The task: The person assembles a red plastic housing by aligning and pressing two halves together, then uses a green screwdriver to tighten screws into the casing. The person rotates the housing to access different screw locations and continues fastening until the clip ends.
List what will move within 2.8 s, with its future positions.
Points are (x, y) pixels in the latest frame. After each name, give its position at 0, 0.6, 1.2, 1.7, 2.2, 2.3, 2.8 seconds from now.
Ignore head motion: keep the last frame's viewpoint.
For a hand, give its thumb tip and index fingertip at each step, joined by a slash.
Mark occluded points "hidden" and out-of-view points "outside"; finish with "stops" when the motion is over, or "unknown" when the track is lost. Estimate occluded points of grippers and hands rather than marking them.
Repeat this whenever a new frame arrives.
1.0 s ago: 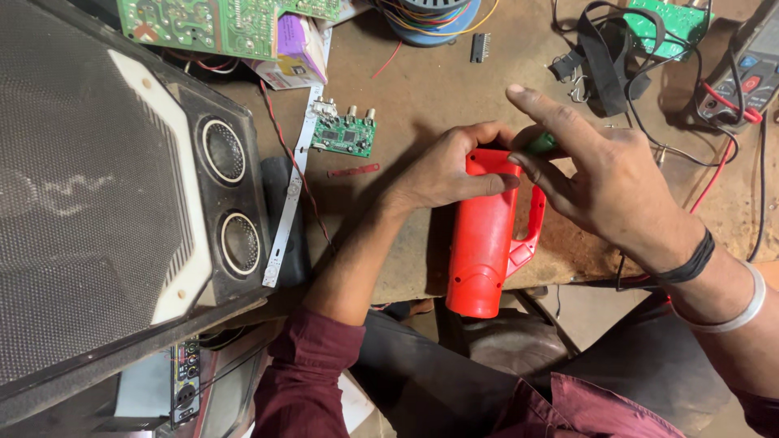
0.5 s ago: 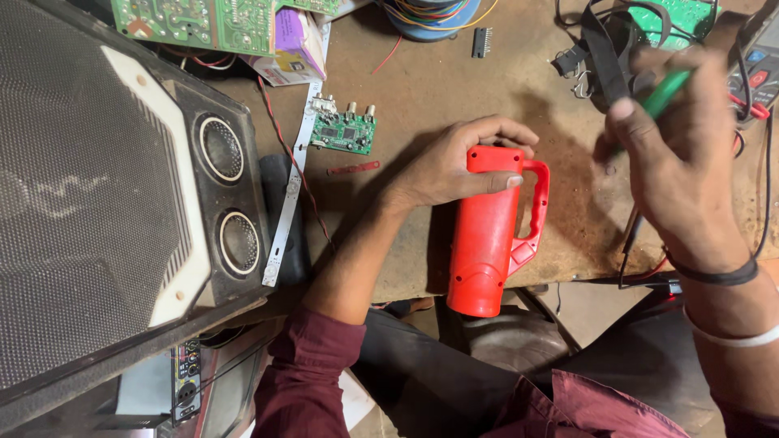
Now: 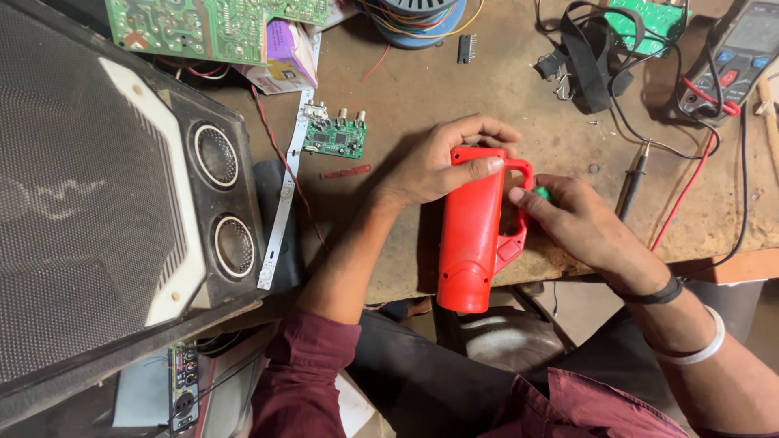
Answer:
red plastic housing with handle: (473, 230) (492, 220) (492, 225) (482, 222) (479, 213) (476, 216) (470, 224)
green screwdriver: (540, 196) (560, 177) (561, 196) (546, 181) (552, 157) (579, 139) (530, 146)
left hand: (497, 163)/(509, 140) (498, 175)/(514, 131) (490, 193)/(518, 147) (488, 148)/(499, 134) (481, 137)/(490, 132) (480, 139)/(491, 133) (479, 140)/(491, 145)
right hand: (517, 194)/(515, 209) (539, 173)/(525, 180) (544, 207)/(531, 200) (527, 182)/(514, 176) (546, 158)/(535, 151) (568, 140)/(561, 134) (522, 149)/(536, 127)

